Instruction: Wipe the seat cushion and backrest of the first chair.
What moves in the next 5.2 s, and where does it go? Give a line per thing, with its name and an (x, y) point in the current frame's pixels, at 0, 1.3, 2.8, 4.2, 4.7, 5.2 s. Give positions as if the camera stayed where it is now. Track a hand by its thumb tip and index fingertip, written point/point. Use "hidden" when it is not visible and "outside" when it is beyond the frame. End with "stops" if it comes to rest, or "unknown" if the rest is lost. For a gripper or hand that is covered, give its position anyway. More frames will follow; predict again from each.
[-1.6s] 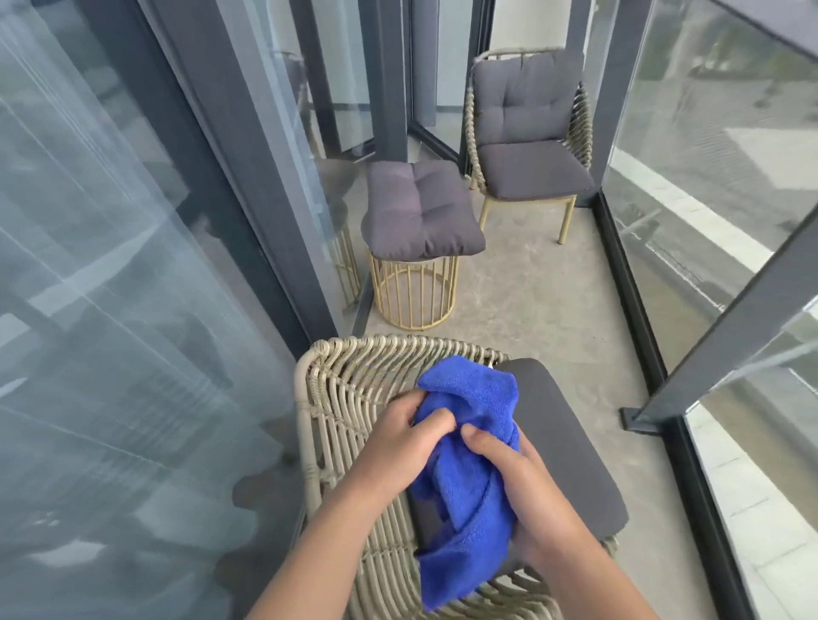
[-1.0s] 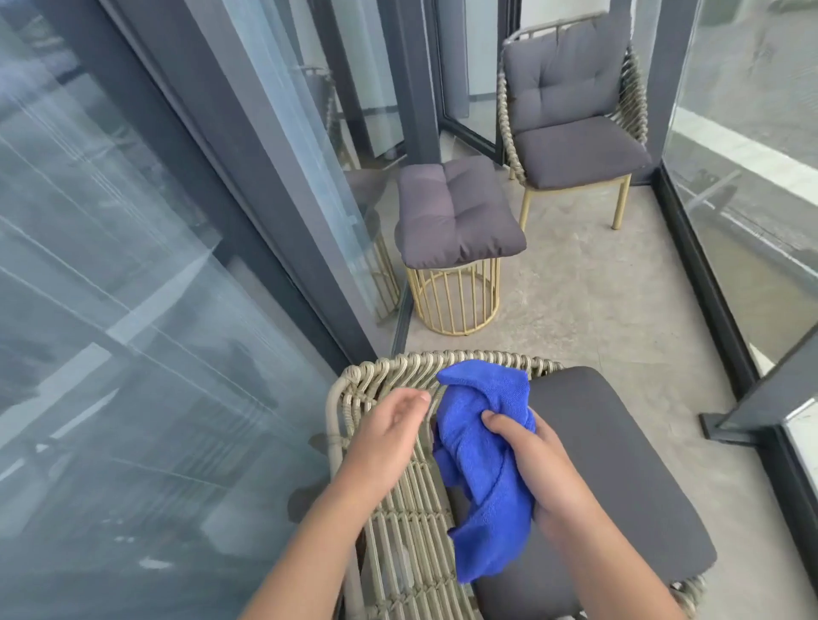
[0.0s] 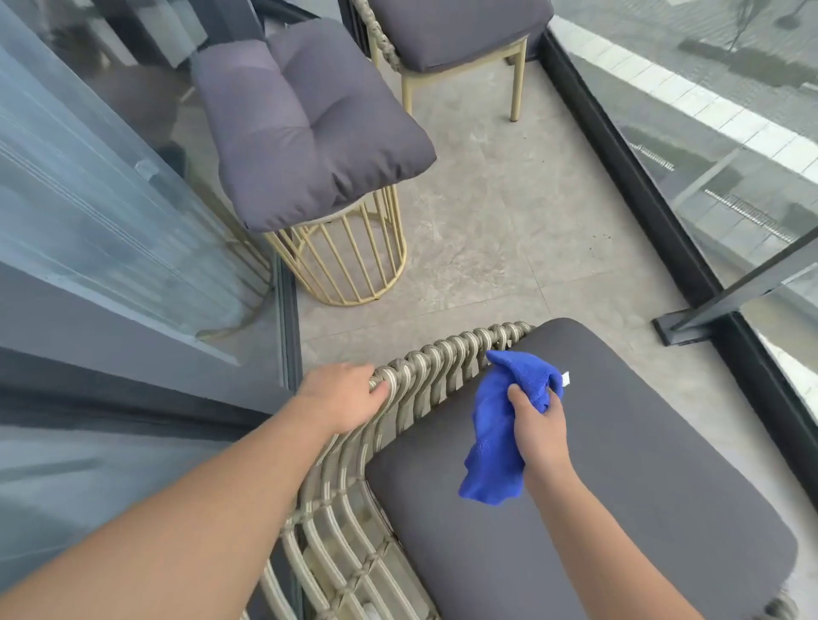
blue cleaning cloth: (504, 422) (406, 418) (425, 383) (435, 421) (403, 424) (408, 401)
right hand: (510, 388)/(514, 382) (387, 428)/(404, 413) (435, 388)/(464, 366) (435, 419)/(442, 403) (399, 418)/(404, 404) (409, 397)/(411, 374)

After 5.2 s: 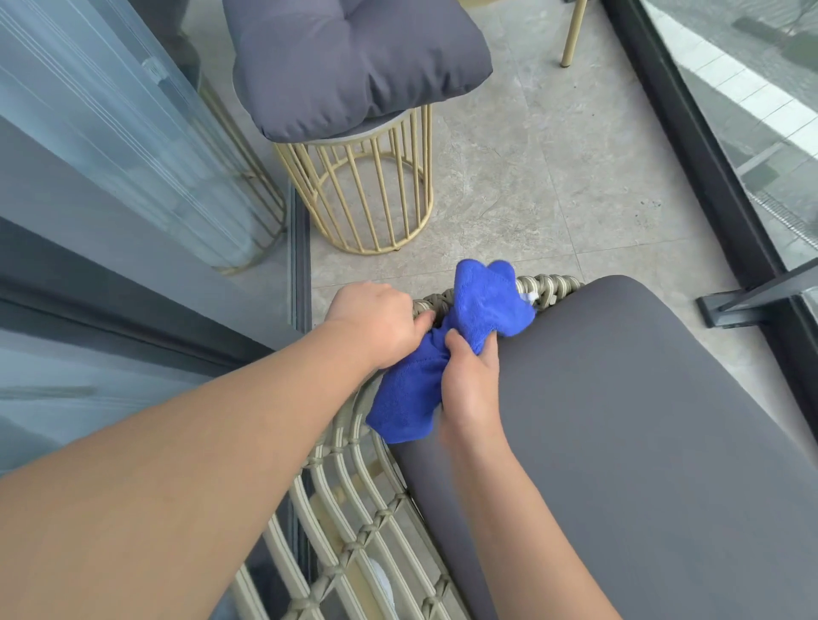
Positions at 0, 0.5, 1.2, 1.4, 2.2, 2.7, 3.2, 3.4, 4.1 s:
blue cleaning cloth: (445, 345) (409, 391) (436, 354) (440, 382) (390, 406) (382, 384) (401, 428) (392, 421) (316, 413)
left hand: (433, 308)/(395, 310) (433, 309)/(393, 313) (431, 307)/(396, 308) (418, 325)/(391, 305) (253, 397)/(224, 415) (254, 398)/(216, 417) (255, 394)/(213, 412) stops
right hand: (447, 339)/(451, 313) (389, 397)/(398, 388) (438, 352)/(443, 329) (447, 368)/(452, 362) (370, 413)/(375, 394) (378, 369)/(382, 351) (384, 443)/(394, 429) (354, 431)/(370, 420) (286, 445)/(292, 405)

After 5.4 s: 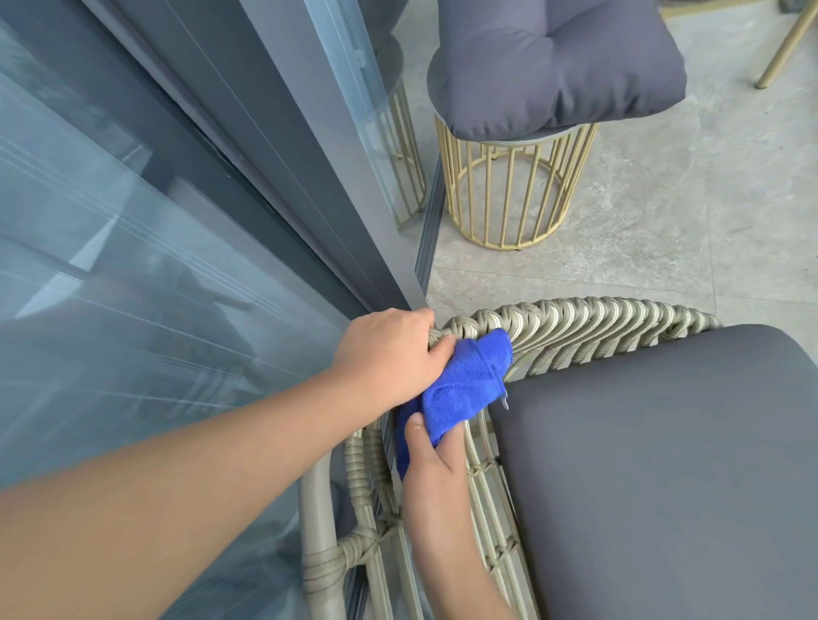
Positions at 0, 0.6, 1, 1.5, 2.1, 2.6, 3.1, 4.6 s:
blue cleaning cloth: (454, 390) (501, 410) (483, 397) (433, 403) (464, 467) hidden hidden outside
wicker chair with gray seat cushion: (569, 476) (569, 476) (569, 476) (569, 476) (569, 476) (569, 476) (569, 476) outside
left hand: (454, 328)/(424, 340) (452, 323)/(424, 339) (450, 323)/(421, 338) (455, 325)/(418, 341) (454, 306)/(427, 337) outside unknown
right hand: (413, 413)/(427, 368) (498, 406)/(502, 390) (460, 407)/(462, 388) (399, 420)/(408, 373) (492, 429)/(475, 397) unknown

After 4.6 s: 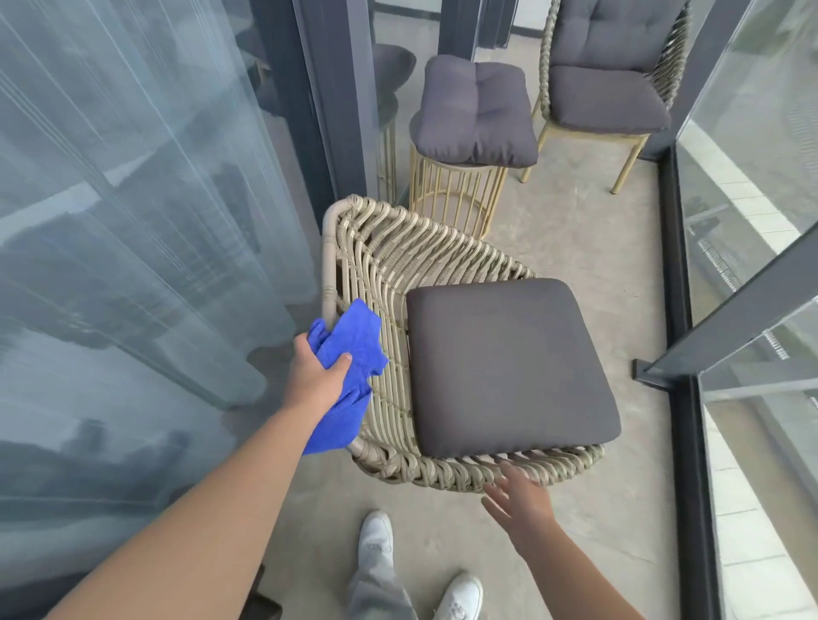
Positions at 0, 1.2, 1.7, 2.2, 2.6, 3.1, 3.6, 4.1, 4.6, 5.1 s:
blue cleaning cloth: (348, 371) (343, 361) (362, 371) (483, 385) (567, 373) (569, 366) (545, 353) (559, 354) (630, 405) (625, 405)
wicker chair with gray seat cushion: (454, 358) (455, 355) (464, 353) (508, 321) (553, 300) (575, 300) (556, 303) (549, 307) (572, 361) (550, 403)
left hand: (345, 354)/(321, 337) (352, 328)/(333, 324) (370, 344)/(362, 343) (484, 354)/(476, 355) (564, 342)/(554, 349) (567, 338)/(549, 357) (505, 322)/(501, 304) (504, 330)/(480, 316) (605, 370)/(549, 365) (609, 380)/(550, 365)
right hand: (496, 468)/(499, 472) (434, 464)/(427, 462) (471, 463)/(465, 465) (609, 410)/(602, 418) (681, 362)/(675, 371) (670, 378)/(686, 365) (536, 361)/(568, 332) (558, 362)/(592, 342) (631, 415)/(655, 389) (637, 408)/(658, 391)

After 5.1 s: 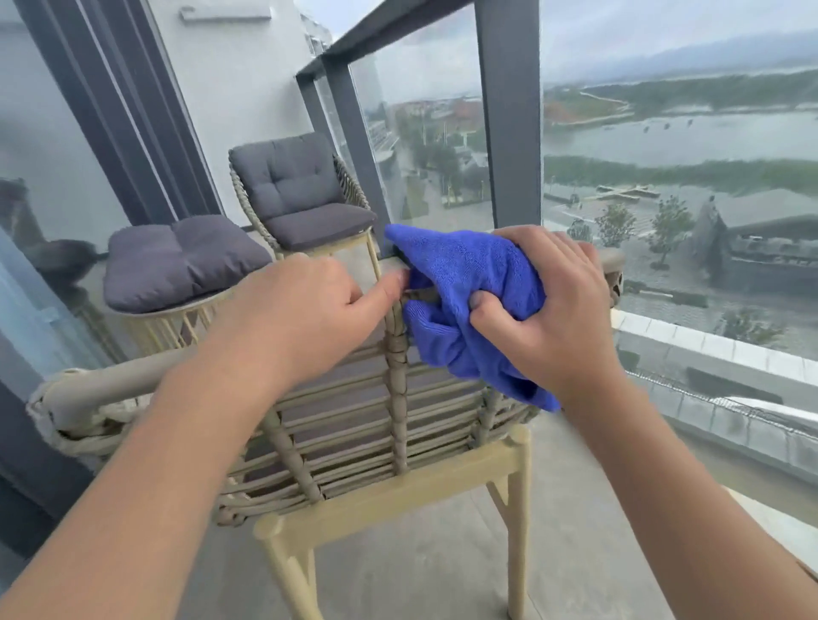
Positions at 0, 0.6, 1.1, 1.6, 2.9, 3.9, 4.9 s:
blue cleaning cloth: (468, 307) (488, 321) (495, 317) (624, 344) (560, 407) (610, 325) hidden
wicker chair with gray seat cushion: (371, 396) (365, 406) (342, 431) (385, 405) (385, 404) (388, 407) hidden
left hand: (407, 268)/(323, 331) (411, 275)/(318, 324) (433, 321)/(339, 334) (478, 286)/(391, 305) stops
right hand: (480, 289)/(483, 254) (486, 343)/(520, 304) (413, 365)/(516, 310) (605, 348)/(639, 325) (551, 394)/(556, 394) (570, 299)/(584, 282) unknown

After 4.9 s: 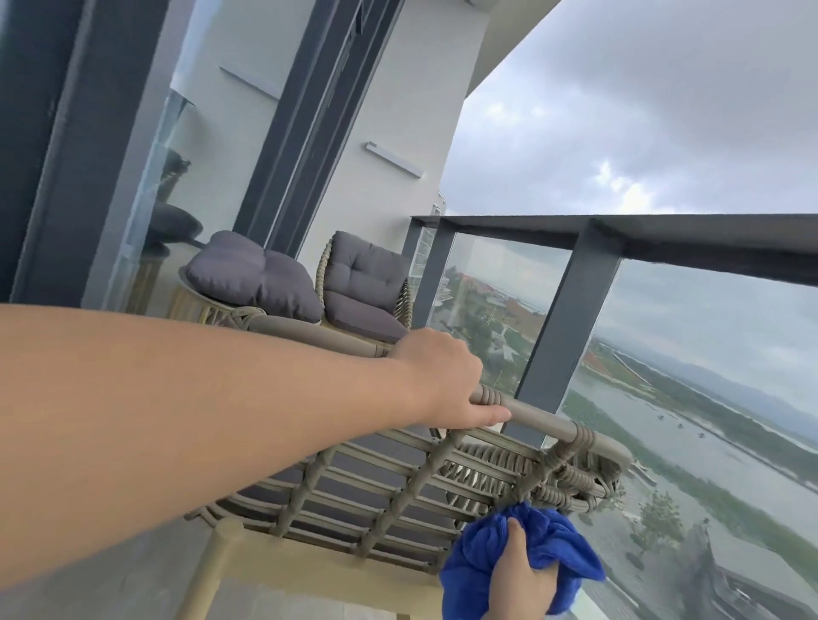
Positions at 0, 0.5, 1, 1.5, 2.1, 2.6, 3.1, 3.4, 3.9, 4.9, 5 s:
blue cleaning cloth: hidden hidden hidden hidden hidden hidden hidden (514, 531) (551, 496) (473, 529) (492, 513)
wicker chair with gray seat cushion: hidden hidden hidden hidden hidden hidden hidden (386, 475) (407, 483) (409, 463) (410, 462)

